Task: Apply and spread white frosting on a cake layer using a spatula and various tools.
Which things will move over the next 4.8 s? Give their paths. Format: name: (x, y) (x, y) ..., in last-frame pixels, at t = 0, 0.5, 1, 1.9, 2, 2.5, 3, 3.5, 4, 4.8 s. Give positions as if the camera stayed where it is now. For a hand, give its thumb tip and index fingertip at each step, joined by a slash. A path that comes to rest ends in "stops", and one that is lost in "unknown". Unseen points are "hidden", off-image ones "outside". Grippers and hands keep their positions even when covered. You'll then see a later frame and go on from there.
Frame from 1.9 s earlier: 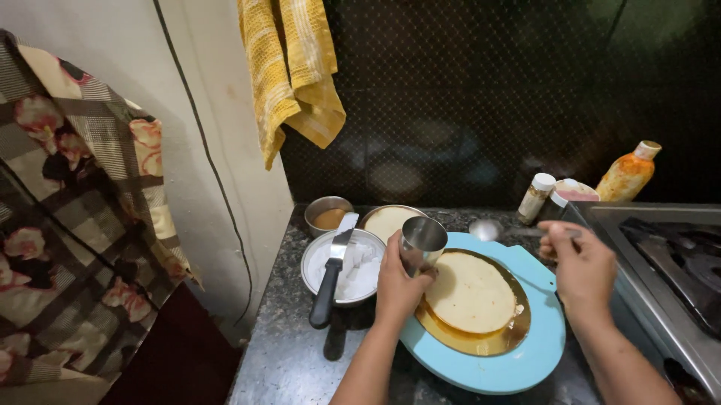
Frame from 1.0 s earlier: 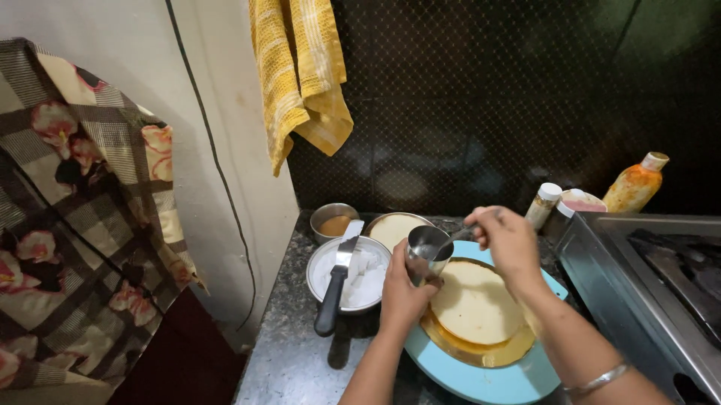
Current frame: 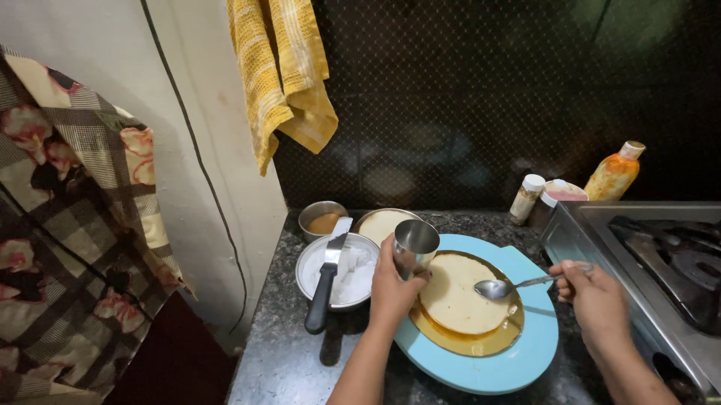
metal spoon: (525, 282) (500, 271) (493, 271) (483, 258) (488, 255) (521, 261) (547, 278) (519, 273) (488, 219) (487, 226)
right hand: (569, 263)/(556, 271) (537, 252)/(527, 259) (524, 245)/(514, 255) (512, 238)/(504, 246) (516, 235)/(506, 243) (550, 245)/(543, 252) (575, 248)/(569, 257) (557, 246)/(547, 256) (533, 201)/(517, 207) (525, 208)/(512, 215)

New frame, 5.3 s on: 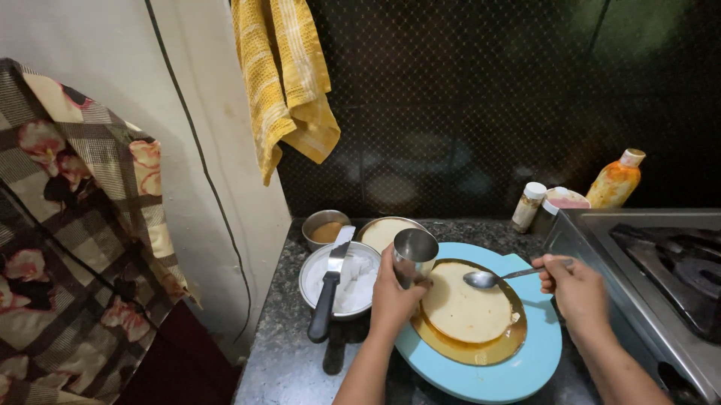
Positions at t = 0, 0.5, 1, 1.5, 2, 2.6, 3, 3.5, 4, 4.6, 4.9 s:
steel tumbler: (413, 254) (414, 254) (413, 255) (413, 255) (414, 255) (413, 255) (410, 251) (438, 218) (469, 209) (470, 222) (473, 224)
metal spoon: (514, 273) (522, 289) (506, 290) (528, 285) (525, 248) (431, 235) hidden hidden hidden hidden (488, 222)
left hand: (429, 285)/(395, 241) (428, 286)/(397, 240) (428, 287)/(398, 241) (429, 287)/(399, 241) (429, 285)/(397, 241) (429, 286)/(397, 240) (423, 282)/(395, 237) (422, 270)/(383, 238) (411, 260)/(403, 252) (416, 263)/(412, 254) (410, 265)/(409, 254)
right hand: (549, 259)/(537, 264) (556, 261)/(544, 273) (535, 263)/(525, 274) (555, 253)/(546, 269) (560, 231)/(549, 238) (430, 225)/(428, 227) (397, 269)/(411, 225) (425, 228)/(445, 182) (459, 220)/(478, 182) (460, 235)/(478, 202) (488, 254)/(498, 234)

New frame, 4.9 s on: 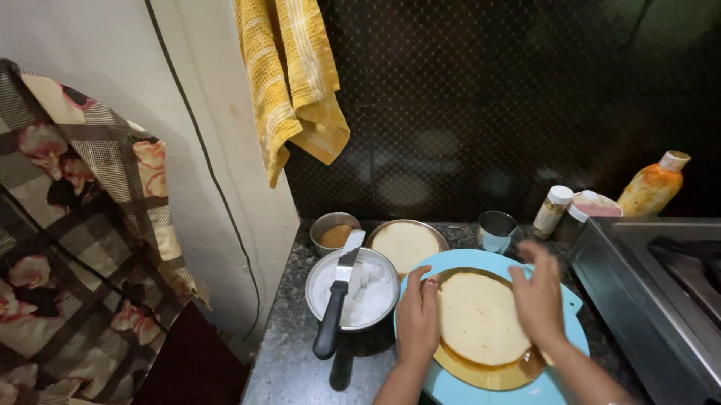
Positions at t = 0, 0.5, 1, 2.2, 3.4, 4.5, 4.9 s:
left hand: (428, 281)/(427, 268) (435, 287)/(435, 281) (447, 293)/(442, 276) (454, 297)/(443, 279) (457, 298)/(445, 282) stops
right hand: (514, 269)/(525, 247) (521, 304)/(511, 283) (515, 307)/(512, 272) (528, 311)/(522, 284) (525, 309)/(520, 291) (524, 303)/(512, 284) (528, 305)/(514, 285)

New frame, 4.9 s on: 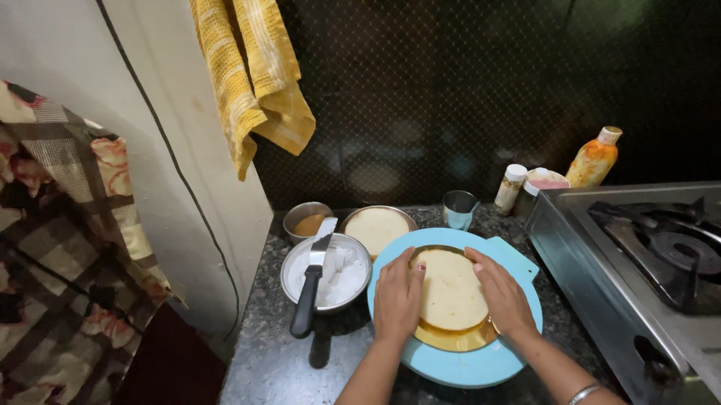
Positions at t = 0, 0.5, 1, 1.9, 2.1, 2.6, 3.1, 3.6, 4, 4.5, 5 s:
left hand: (420, 266)/(411, 249) (427, 259)/(416, 238) (471, 68)/(463, 8) (479, 59)/(475, 1) (478, 62)/(474, 5) (488, 78)/(482, 19) (491, 78)/(484, 20) (468, 125)/(457, 94) (443, 240)/(422, 222) (442, 247)/(420, 232) (440, 256)/(416, 239)
right hand: (481, 266)/(470, 251) (472, 258)/(475, 235) (484, 78)/(493, 25) (489, 73)/(489, 14) (485, 79)/(484, 17) (490, 92)/(487, 34) (494, 89)/(491, 33) (479, 140)/(474, 100) (463, 244)/(461, 226) (468, 249)/(462, 237) (469, 251)/(464, 241)

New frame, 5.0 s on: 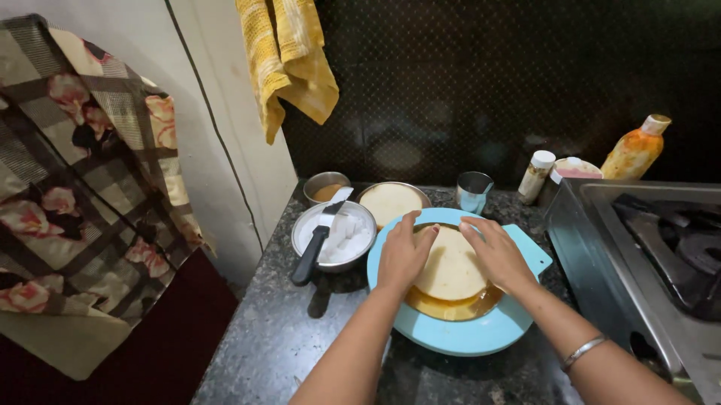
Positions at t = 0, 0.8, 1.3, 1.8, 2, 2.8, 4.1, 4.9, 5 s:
left hand: (436, 229)/(417, 212) (422, 239)/(407, 225) (429, 241)/(414, 225) (427, 241)/(416, 224) (426, 239)/(416, 225) (426, 235)/(418, 222) (416, 198)/(408, 187) (402, 203)/(397, 192) (403, 202)/(398, 192)
right hand: (466, 228)/(466, 220) (481, 234)/(469, 233) (483, 237)/(477, 232) (479, 242)/(477, 237) (478, 244)/(477, 239) (480, 242)/(479, 237) (435, 217)/(453, 201) (411, 209)/(414, 195) (410, 208)/(415, 197)

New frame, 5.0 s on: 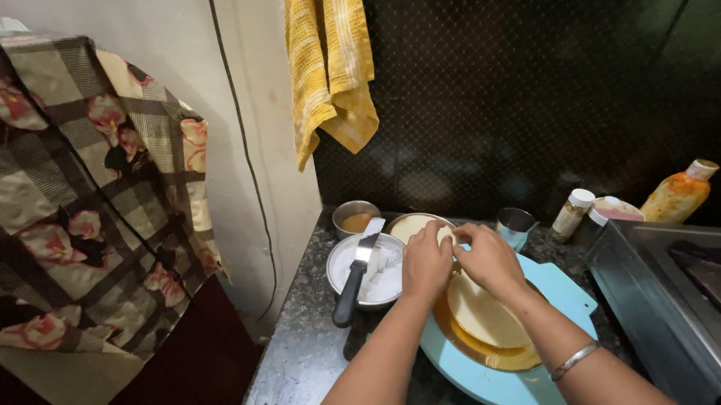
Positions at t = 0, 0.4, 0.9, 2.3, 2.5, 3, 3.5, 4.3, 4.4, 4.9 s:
black-handled icing spatula: (358, 268) (358, 268) (358, 268) (372, 257) (372, 257) (417, 253) (444, 241) (491, 222) (496, 222) (532, 222)
steel bowl of white frosting: (367, 270) (367, 270) (367, 270) (367, 270) (364, 267) (377, 268) (375, 253) (431, 226) (437, 227) (455, 215)
left hand: (448, 238)/(442, 226) (448, 239)/(445, 227) (423, 244)/(419, 234) (360, 237)/(355, 234) (353, 241)/(341, 232) (338, 256)/(332, 253) (338, 237)/(337, 232) (391, 197)/(395, 192) (398, 192)/(402, 188) (416, 177)/(423, 172)
right hand: (455, 244)/(458, 232) (454, 245)/(456, 233) (432, 253)/(434, 232) (377, 264)/(386, 246) (371, 266)/(393, 242) (422, 264)/(418, 260) (438, 245)/(448, 235) (499, 232)/(509, 230) (505, 230)/(513, 219) (540, 232)/(528, 219)

